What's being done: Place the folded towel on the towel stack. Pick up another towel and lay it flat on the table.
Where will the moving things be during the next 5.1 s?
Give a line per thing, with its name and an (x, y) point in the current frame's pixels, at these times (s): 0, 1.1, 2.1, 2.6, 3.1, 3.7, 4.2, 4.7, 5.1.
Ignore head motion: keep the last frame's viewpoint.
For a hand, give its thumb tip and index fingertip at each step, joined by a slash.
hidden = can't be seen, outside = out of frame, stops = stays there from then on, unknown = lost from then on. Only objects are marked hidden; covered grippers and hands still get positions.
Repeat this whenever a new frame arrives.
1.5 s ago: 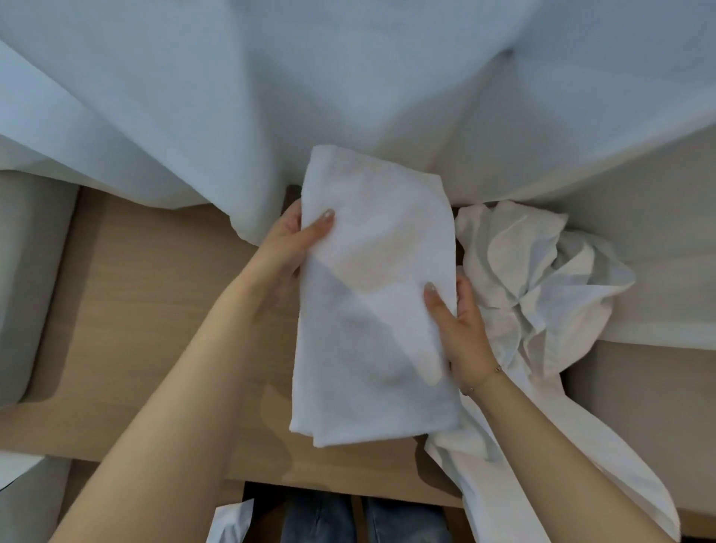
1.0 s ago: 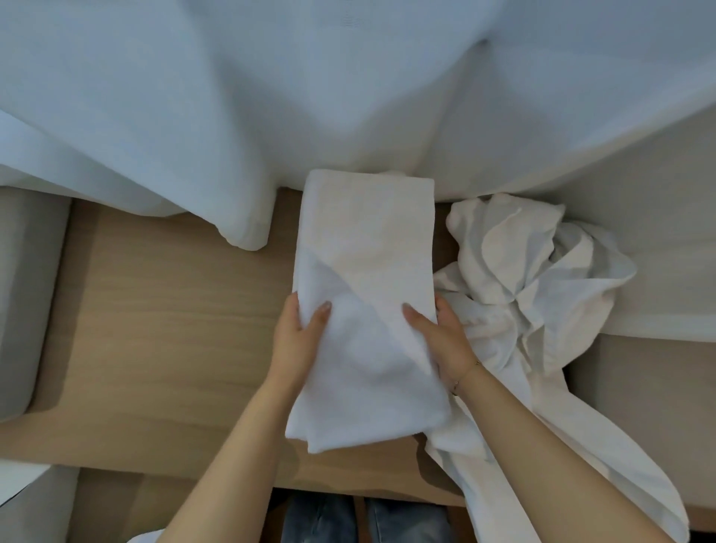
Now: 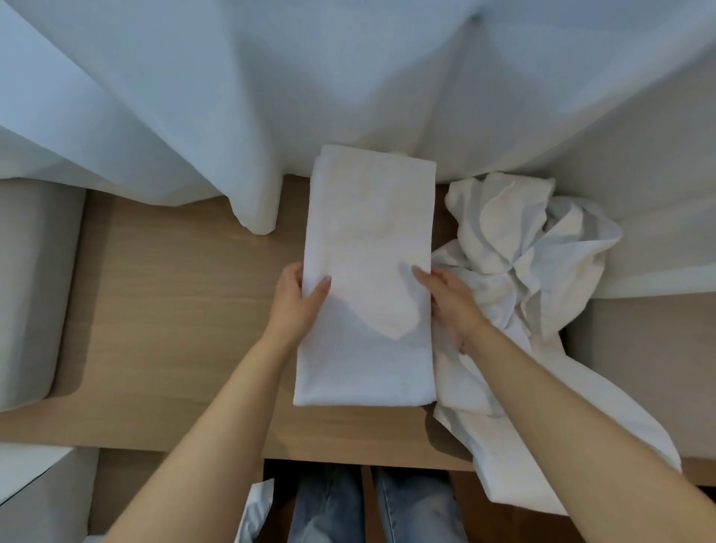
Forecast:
folded white towel: (367, 280) (385, 262) (460, 255) (460, 255) (460, 255) (460, 255) (460, 255) hidden hidden
white hand towel with label: (556, 257) (556, 257) (554, 249) (596, 253) outside hidden hidden hidden hidden
left hand: (329, 277)/(308, 266) (377, 242)/(366, 206) (519, 294)/(515, 253) (548, 248)/(540, 227) outside unknown
right hand: (410, 268)/(414, 269) (411, 243)/(421, 236) (527, 274)/(576, 237) (644, 277)/(662, 246) outside unknown

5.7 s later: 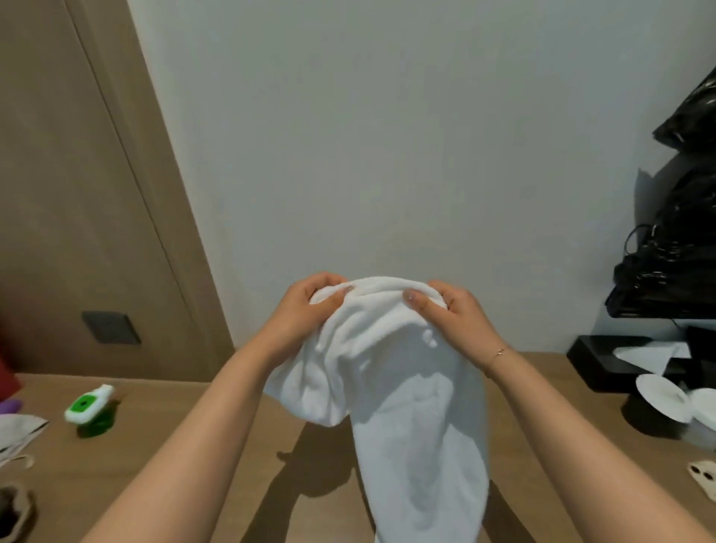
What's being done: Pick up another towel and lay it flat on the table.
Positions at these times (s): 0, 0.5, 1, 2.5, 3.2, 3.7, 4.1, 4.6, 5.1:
white hand towel with label: (386, 364) (425, 359) (413, 395) (477, 416) (461, 447) (427, 443) (424, 439) (366, 446) (363, 445)
left hand: (348, 288)/(351, 293) (376, 332)/(384, 334) (376, 396)/(380, 394) (381, 420)/(372, 415) (348, 452)/(341, 455) (333, 445)/(336, 465) (314, 463)/(314, 481) (239, 482)/(244, 498) (270, 468)/(265, 461)
right hand: (412, 290)/(429, 313) (418, 330)/(423, 333) (413, 401)/(415, 396) (472, 397)/(478, 398) (424, 419)/(422, 423) (369, 406)/(364, 392) (363, 378)/(377, 376) (325, 354)/(332, 359) (296, 391)/(292, 386)

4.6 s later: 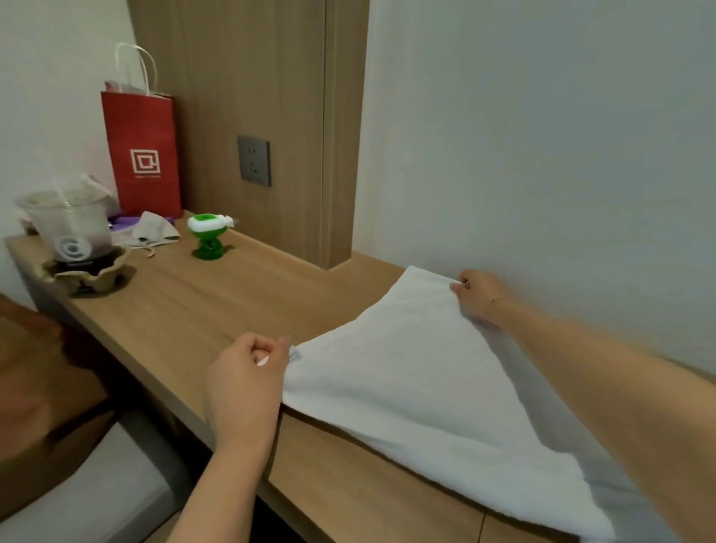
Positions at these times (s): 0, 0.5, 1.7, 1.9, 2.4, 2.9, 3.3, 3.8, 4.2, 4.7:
white hand towel with label: (481, 420) (479, 407) (508, 422) (543, 444) (551, 423) (618, 421) (593, 415) outside outside (665, 479)
left hand: (287, 333)/(283, 357) (330, 330)/(328, 323) (369, 369)/(330, 332) (356, 363)/(355, 358) outside/(715, 468) (688, 287)/(665, 316) (598, 258)/(603, 278) outside/(689, 498) outside outside
right hand: (455, 284)/(463, 295) (400, 298)/(397, 297) (440, 361)/(431, 328) (506, 373)/(486, 343) outside outside/(713, 471) outside/(715, 454) outside outside outside

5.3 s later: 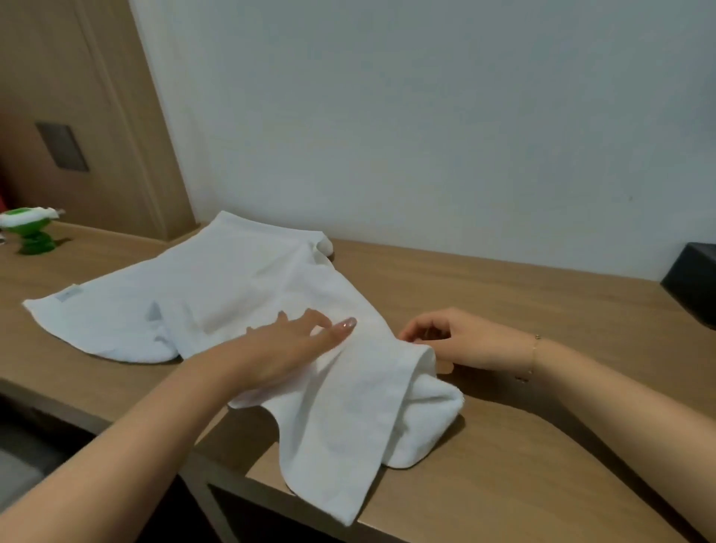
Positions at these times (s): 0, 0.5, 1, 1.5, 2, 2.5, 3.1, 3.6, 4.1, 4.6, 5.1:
white hand towel with label: (268, 302) (264, 314) (264, 305) (261, 310) (277, 312) (295, 289) (315, 325) (330, 327) (334, 323) (321, 331) (329, 344)
left hand: (351, 321)/(336, 329) (326, 336)/(324, 344) (317, 342)/(310, 345) (330, 370)/(339, 368) (329, 356)/(338, 357) (362, 315)/(374, 316) (280, 295)/(289, 288) (307, 353)/(279, 292) (319, 353)/(295, 312) (300, 399)/(341, 370) (362, 382)/(350, 365)
right hand: (401, 341)/(395, 346) (380, 355)/(367, 353) (427, 280)/(410, 288) (404, 427)/(369, 335) (490, 312)/(479, 322) (530, 353)/(478, 339) (446, 445)/(412, 361) (435, 371)/(434, 328) (474, 345)/(456, 304) (474, 484)/(437, 392) (561, 538)/(536, 419)

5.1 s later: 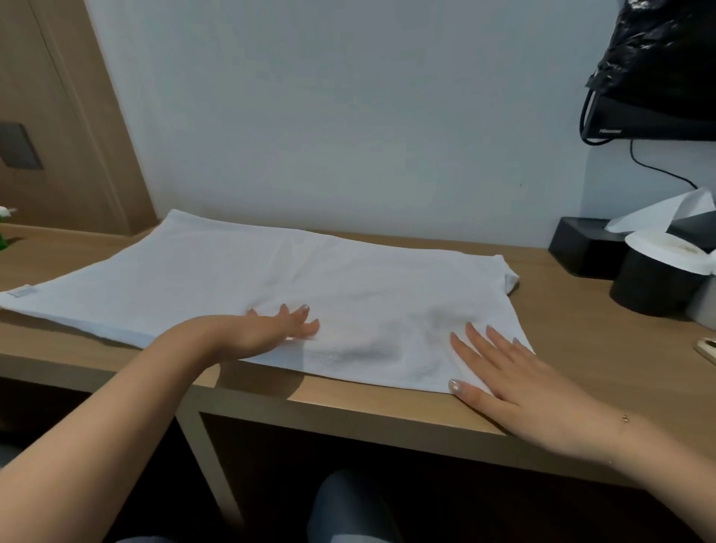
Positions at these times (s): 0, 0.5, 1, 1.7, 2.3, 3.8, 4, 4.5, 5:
white hand towel with label: (296, 291) (309, 302) (294, 305) (254, 300) (245, 303) (314, 302) (316, 306) (333, 307) (334, 311)
left hand: (324, 312)/(314, 318) (329, 349)/(329, 318) (255, 338)/(251, 305) (95, 309)/(90, 293) (167, 288)/(161, 272) (306, 242)/(300, 231) (308, 242)/(304, 232) (361, 250)/(360, 238) (362, 250)/(360, 239)
right hand: (457, 389)/(446, 330) (456, 350)/(458, 351) (364, 352)/(375, 311) (235, 329)/(243, 295) (235, 332)/(239, 295) (367, 257)/(375, 241) (367, 260)/(376, 242) (433, 256)/(444, 242) (439, 243)/(446, 229)

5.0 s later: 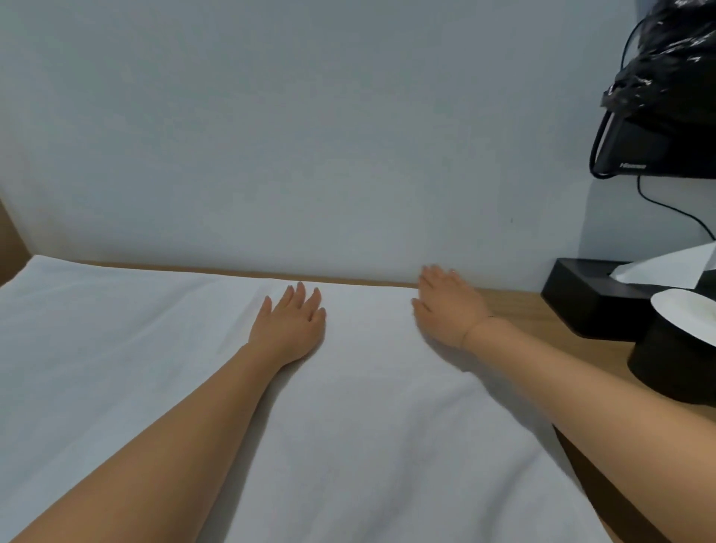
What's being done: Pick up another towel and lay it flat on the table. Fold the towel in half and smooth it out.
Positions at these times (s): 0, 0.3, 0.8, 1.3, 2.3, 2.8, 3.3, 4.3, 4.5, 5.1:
white hand towel with label: (280, 397) (259, 381) (222, 372) (208, 371) (202, 366) (211, 380) (224, 409) (224, 409) (226, 428) (225, 403)
left hand: (317, 306)/(315, 287) (223, 288)/(226, 272) (136, 283)/(122, 270) (105, 283)/(67, 275) (110, 275)/(59, 269) (218, 308)/(210, 285) (261, 299)/(262, 269) (556, 527)/(550, 490) outside (606, 501)/(555, 492)
right hand: (416, 296)/(423, 275) (270, 297)/(284, 295) (216, 321)/(225, 290) (217, 318)/(226, 288) (223, 312)/(243, 281) (239, 305)/(254, 279) (374, 313)/(376, 292) (527, 371)/(512, 368) (524, 350)/(525, 356) (478, 343)/(489, 350)

